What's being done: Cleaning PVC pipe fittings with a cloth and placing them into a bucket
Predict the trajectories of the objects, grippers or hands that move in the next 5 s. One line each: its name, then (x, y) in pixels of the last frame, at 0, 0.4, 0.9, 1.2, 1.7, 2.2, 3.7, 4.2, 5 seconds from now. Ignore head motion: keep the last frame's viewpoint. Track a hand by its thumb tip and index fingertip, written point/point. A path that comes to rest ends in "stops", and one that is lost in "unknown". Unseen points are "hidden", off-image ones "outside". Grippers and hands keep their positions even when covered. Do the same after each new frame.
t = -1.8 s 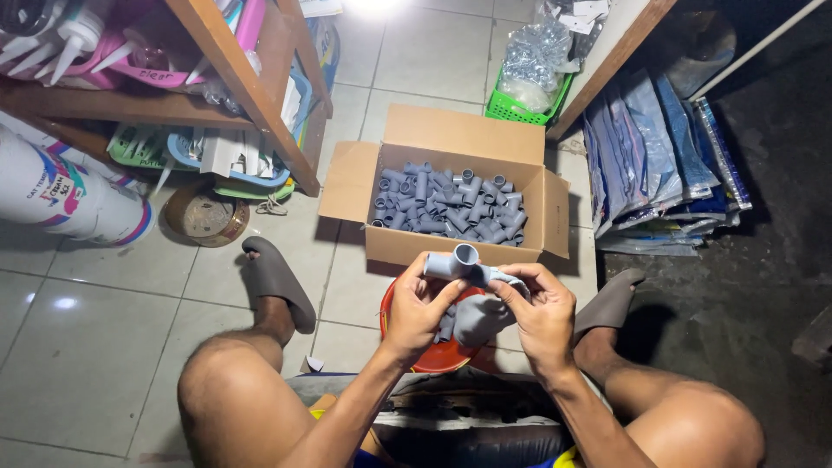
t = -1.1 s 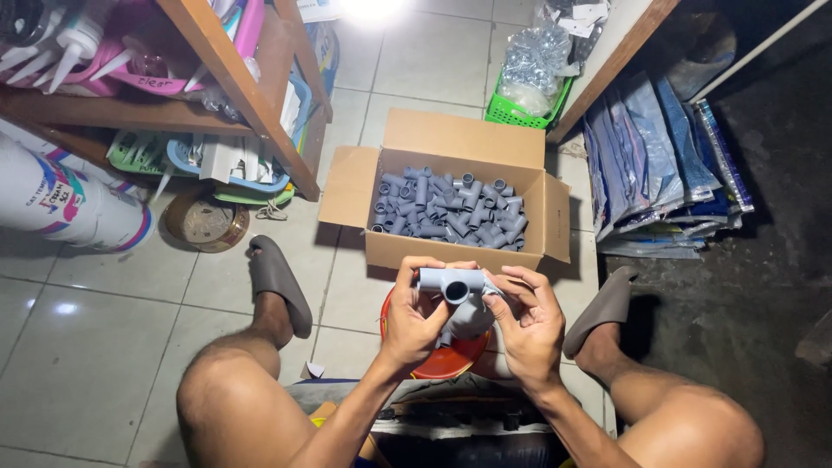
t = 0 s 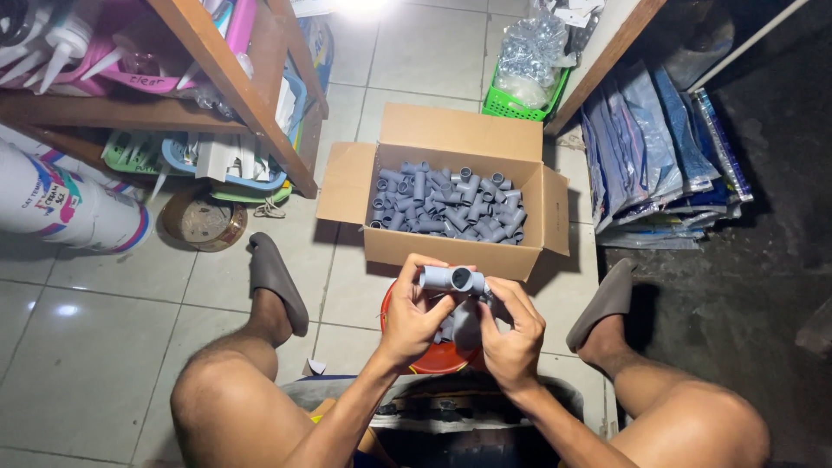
gray PVC tee fitting: (454, 279) (452, 290) (454, 283) (431, 255) (430, 252) (442, 269) (439, 259) (440, 265) (443, 272)
light gray cloth: (473, 319) (469, 317) (483, 315) (501, 302) (477, 296) (473, 325) (468, 312) (473, 306) (480, 299)
left hand: (468, 296)/(452, 265) (455, 307)/(449, 278) (445, 296)/(448, 268) (405, 279)/(418, 257) (440, 268)/(429, 253) (464, 285)/(450, 273) (457, 280)/(448, 261) (461, 283)/(447, 264) (462, 287)/(448, 263)
right hand: (476, 298)/(479, 282) (477, 296)/(462, 293) (490, 283)/(482, 279) (525, 273)/(509, 261) (489, 290)/(476, 269) (468, 294)/(469, 288) (470, 289)/(483, 264) (472, 288)/(477, 276) (476, 285)/(477, 272)

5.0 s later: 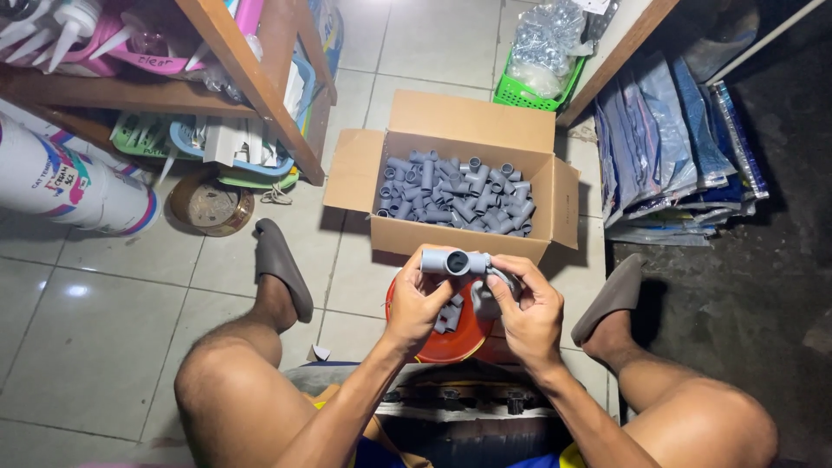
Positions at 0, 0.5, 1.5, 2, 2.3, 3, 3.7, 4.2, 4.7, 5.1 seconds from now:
gray PVC tee fitting: (455, 263) (461, 264) (459, 271) (468, 283) (464, 274) (476, 281) (465, 279) (443, 254) (442, 257) (457, 260)
light gray cloth: (491, 291) (476, 301) (482, 301) (480, 312) (491, 318) (493, 308) (498, 310) (527, 269) (467, 268) (484, 296)
left hand: (474, 278)/(460, 254) (476, 280)/(466, 250) (470, 286)/(461, 260) (467, 298)/(472, 267) (464, 285)/(463, 259) (465, 283)/(478, 269) (471, 295)/(472, 269) (449, 271)/(440, 249) (448, 260)/(436, 252) (467, 269)/(455, 249)
right hand: (488, 277)/(489, 264) (492, 275)/(501, 265) (490, 277)/(489, 267) (492, 279)/(487, 273) (480, 299)/(491, 268) (502, 276)/(502, 274) (495, 284)/(494, 269) (536, 260)/(532, 235) (481, 285)/(464, 258) (476, 296)/(476, 272)

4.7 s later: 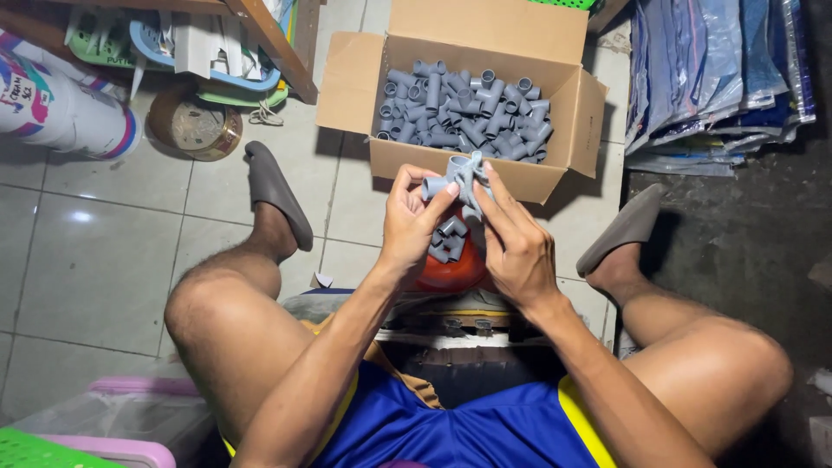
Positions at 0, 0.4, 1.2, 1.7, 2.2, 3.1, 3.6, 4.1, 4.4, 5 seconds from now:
gray PVC tee fitting: (446, 183) (463, 187) (476, 187) (478, 204) (483, 201) (455, 182) (463, 194) (468, 189) (442, 183) (423, 231)
light gray cloth: (473, 195) (490, 227) (485, 222) (499, 208) (481, 238) (487, 218) (536, 201) (544, 190) (609, 190) (685, 183)
left hand: (453, 186)/(440, 178) (473, 196)/(461, 174) (475, 214)/(455, 148) (492, 229)/(489, 177) (486, 220)/(488, 177) (468, 195)/(460, 159) (472, 198)/(462, 156) (479, 196)/(468, 150) (441, 198)/(441, 158) (426, 259)/(427, 220)
right hand: (488, 215)/(471, 183) (482, 226)/(483, 200) (465, 249)/(486, 187) (478, 255)/(501, 178) (508, 216)/(486, 192) (491, 228)/(474, 195) (560, 184)/(553, 161) (561, 182)/(549, 162) (679, 171)/(673, 176) (758, 172)/(749, 151)

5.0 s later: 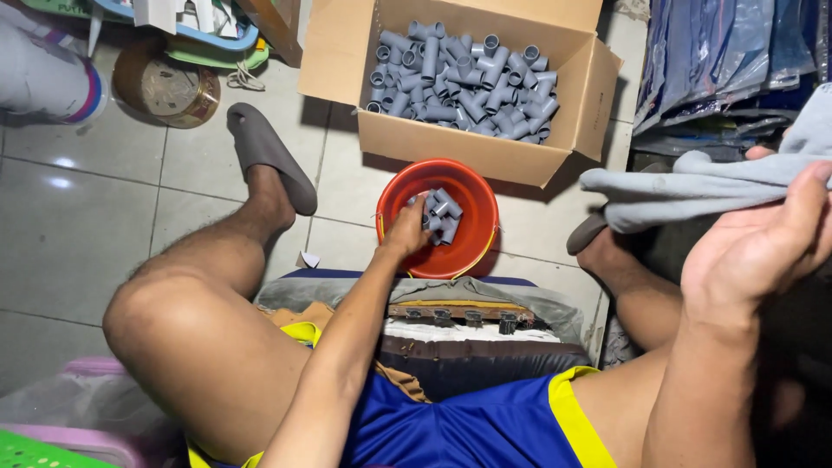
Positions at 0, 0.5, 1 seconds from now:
light gray cloth: (728, 182) (661, 177) (700, 168)
left hand: (424, 236)/(427, 194) (420, 235)/(421, 229) (468, 122)/(468, 99)
right hand: (824, 178)/(815, 149) (769, 171)/(758, 173) (766, 174)/(767, 161)

